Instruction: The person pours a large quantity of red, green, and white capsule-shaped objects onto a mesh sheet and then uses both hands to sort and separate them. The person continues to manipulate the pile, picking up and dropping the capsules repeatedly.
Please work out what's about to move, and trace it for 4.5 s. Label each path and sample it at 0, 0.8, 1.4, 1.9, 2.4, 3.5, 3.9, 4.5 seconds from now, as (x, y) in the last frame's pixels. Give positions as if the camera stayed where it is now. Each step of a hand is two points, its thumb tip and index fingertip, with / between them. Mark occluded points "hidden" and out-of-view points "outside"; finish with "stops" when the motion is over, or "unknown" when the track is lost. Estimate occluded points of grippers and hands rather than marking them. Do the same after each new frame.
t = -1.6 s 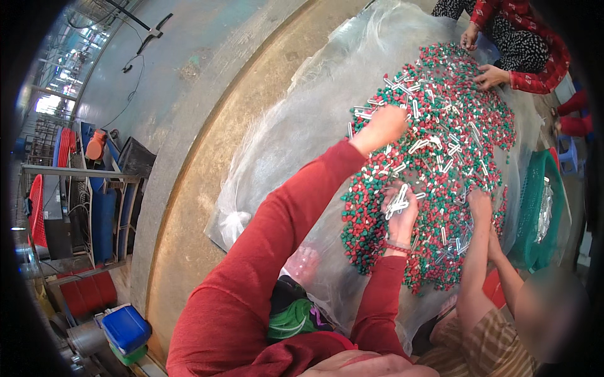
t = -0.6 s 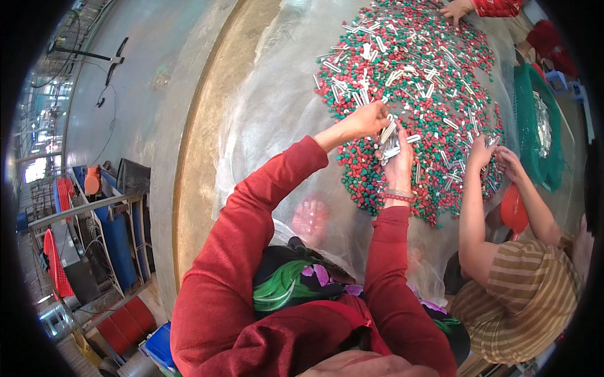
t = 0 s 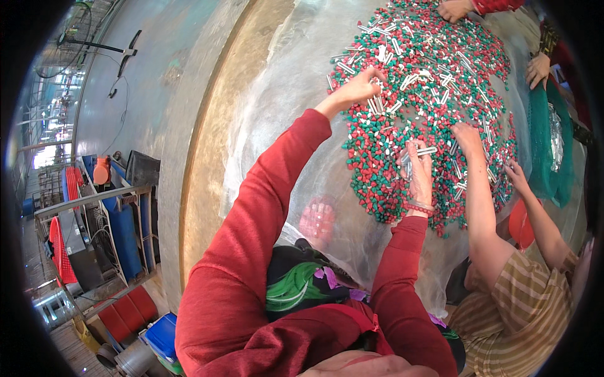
bunch of silver metal clips: (412, 160) (403, 138) (415, 156) (468, 126) hidden hidden hidden hidden
bunch of silver metal clips: hidden hidden hidden hidden hidden hidden (423, 148) (413, 134)
left hand: (378, 93)/(380, 86) (371, 90)/(377, 105) (395, 128)/(389, 120) (417, 128)/(432, 105) (361, 109)/(357, 103) (404, 141)/(408, 132) (392, 144)/(401, 132) (399, 125)/(406, 109)
right hand: (413, 145)/(409, 146) (400, 140)/(406, 131) (429, 153)/(425, 130) (488, 128)/(485, 116) (513, 113)/(511, 104) (417, 159)/(422, 136) (417, 155)/(420, 139) (403, 126)/(404, 126)

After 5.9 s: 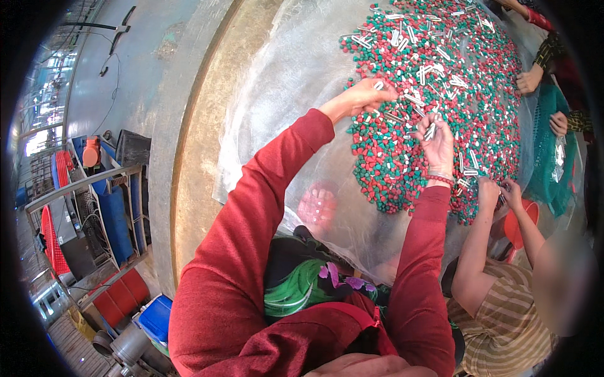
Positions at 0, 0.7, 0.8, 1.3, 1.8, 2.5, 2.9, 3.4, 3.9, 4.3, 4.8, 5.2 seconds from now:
bunch of silver metal clips: (431, 129) (416, 118) (417, 125) (438, 127) (442, 143) (417, 111) (440, 143) (426, 133) (461, 150) (447, 111) (401, 121) (442, 146)
small bunch of silver metal clips: (379, 88) (381, 95) (379, 113) (381, 113) (382, 104) (386, 106) (383, 103) (378, 100) (375, 94) (372, 89) (368, 83) (400, 108)
left hand: (387, 90)/(392, 94) (393, 104)/(391, 106) (391, 102)/(392, 106) (377, 127)/(379, 118) (397, 95)/(394, 106) (396, 105)/(394, 108) (395, 105)/(384, 95) (401, 94)/(400, 99) (397, 117)/(393, 116) (399, 103)/(398, 97) (385, 73)/(390, 76) (390, 117)/(388, 115)
right hand: (434, 118)/(429, 115) (416, 113)/(414, 116) (420, 115)/(418, 117) (429, 128)/(430, 123) (442, 130)/(442, 125) (414, 113)/(418, 112) (444, 130)/(443, 130) (417, 127)/(418, 124) (473, 138)/(468, 136) (431, 102)/(436, 106) (392, 118)/(400, 118) (450, 130)/(446, 134)

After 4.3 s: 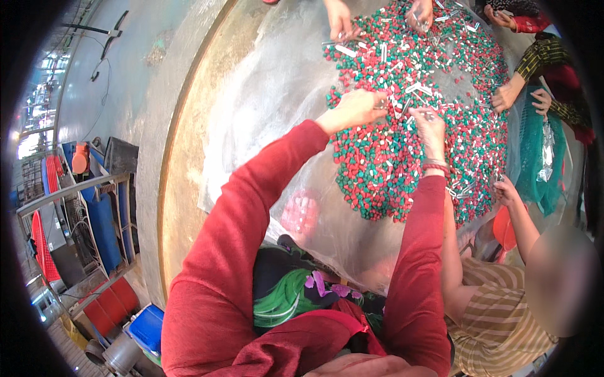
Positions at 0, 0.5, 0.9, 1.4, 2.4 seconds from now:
bunch of silver metal clips: (428, 116) (381, 128) (423, 152) (408, 120) (415, 133)
small bunch of silver metal clips: (350, 98) (346, 92) (380, 116) (375, 117) (363, 120)
left hand: (378, 111)/(377, 104) (363, 81)/(369, 84) (370, 125)/(368, 123) (363, 119)/(361, 112) (382, 114)/(379, 117)
right hand: (411, 108)/(416, 112) (373, 125)/(381, 125) (431, 134)/(427, 139) (403, 122)/(412, 119) (405, 128)/(406, 127)

